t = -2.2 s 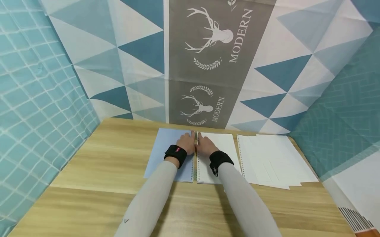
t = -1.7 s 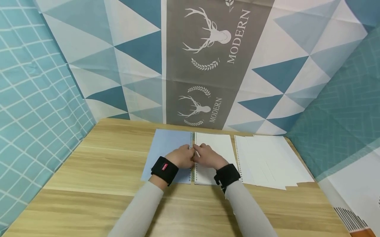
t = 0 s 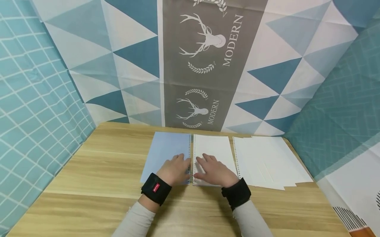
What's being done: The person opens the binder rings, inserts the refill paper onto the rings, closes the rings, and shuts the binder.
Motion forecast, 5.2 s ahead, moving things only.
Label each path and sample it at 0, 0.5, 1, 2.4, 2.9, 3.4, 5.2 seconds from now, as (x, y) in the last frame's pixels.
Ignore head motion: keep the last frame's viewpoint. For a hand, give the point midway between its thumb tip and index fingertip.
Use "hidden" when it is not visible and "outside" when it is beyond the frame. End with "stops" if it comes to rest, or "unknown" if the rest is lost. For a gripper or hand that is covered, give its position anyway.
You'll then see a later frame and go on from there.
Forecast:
left hand: (188, 169) (206, 156) (223, 173) (238, 200) (237, 202) (236, 203) (234, 205)
right hand: (192, 168) (217, 141) (245, 139) (292, 167) (290, 177) (299, 180) (304, 176)

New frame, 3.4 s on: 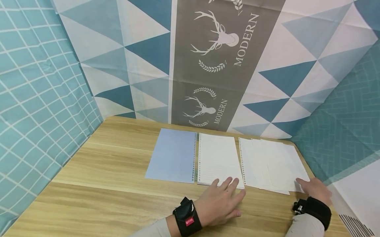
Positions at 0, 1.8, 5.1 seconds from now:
white punched refill sheet: (285, 165) (289, 167) (291, 147)
left hand: (242, 205) (239, 207) (225, 167)
right hand: (306, 185) (311, 181) (312, 164)

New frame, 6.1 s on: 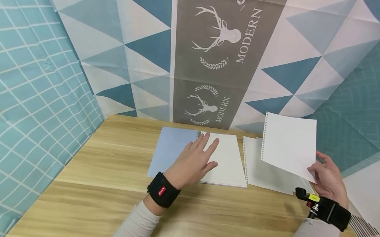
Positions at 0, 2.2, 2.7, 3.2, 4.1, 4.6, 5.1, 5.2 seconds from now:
white punched refill sheet: hidden (287, 137) (286, 137) (283, 136) (280, 135) (273, 135) (269, 134) (268, 134)
left hand: (215, 153) (199, 138) (198, 137) (197, 136) unknown

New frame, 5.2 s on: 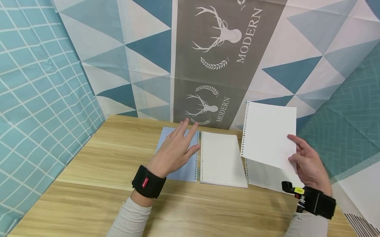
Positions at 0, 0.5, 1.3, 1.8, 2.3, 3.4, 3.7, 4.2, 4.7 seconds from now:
white punched refill sheet: (269, 134) (265, 134) (258, 134) (253, 133) (247, 133) (227, 137) (226, 139) (224, 142) (224, 145)
right hand: (287, 146) (283, 145) (276, 143) (272, 141) (265, 141) (244, 142) (243, 143) (240, 146) (239, 147)

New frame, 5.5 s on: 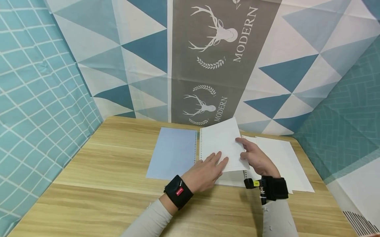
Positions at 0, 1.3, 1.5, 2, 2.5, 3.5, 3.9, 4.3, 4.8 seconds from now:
left hand: (223, 166) (223, 167) (223, 168) (222, 168) (223, 170) (225, 180) (225, 182) stops

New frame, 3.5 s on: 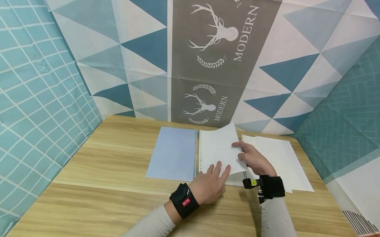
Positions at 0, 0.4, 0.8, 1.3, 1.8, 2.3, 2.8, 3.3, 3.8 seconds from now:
left hand: (225, 180) (225, 182) (226, 185) (225, 184) (210, 176) (200, 174) (199, 174) (203, 172) (201, 164)
right hand: (233, 152) (233, 152) (232, 152) (232, 154) (233, 158) (237, 157) (228, 158) (212, 167) (210, 167)

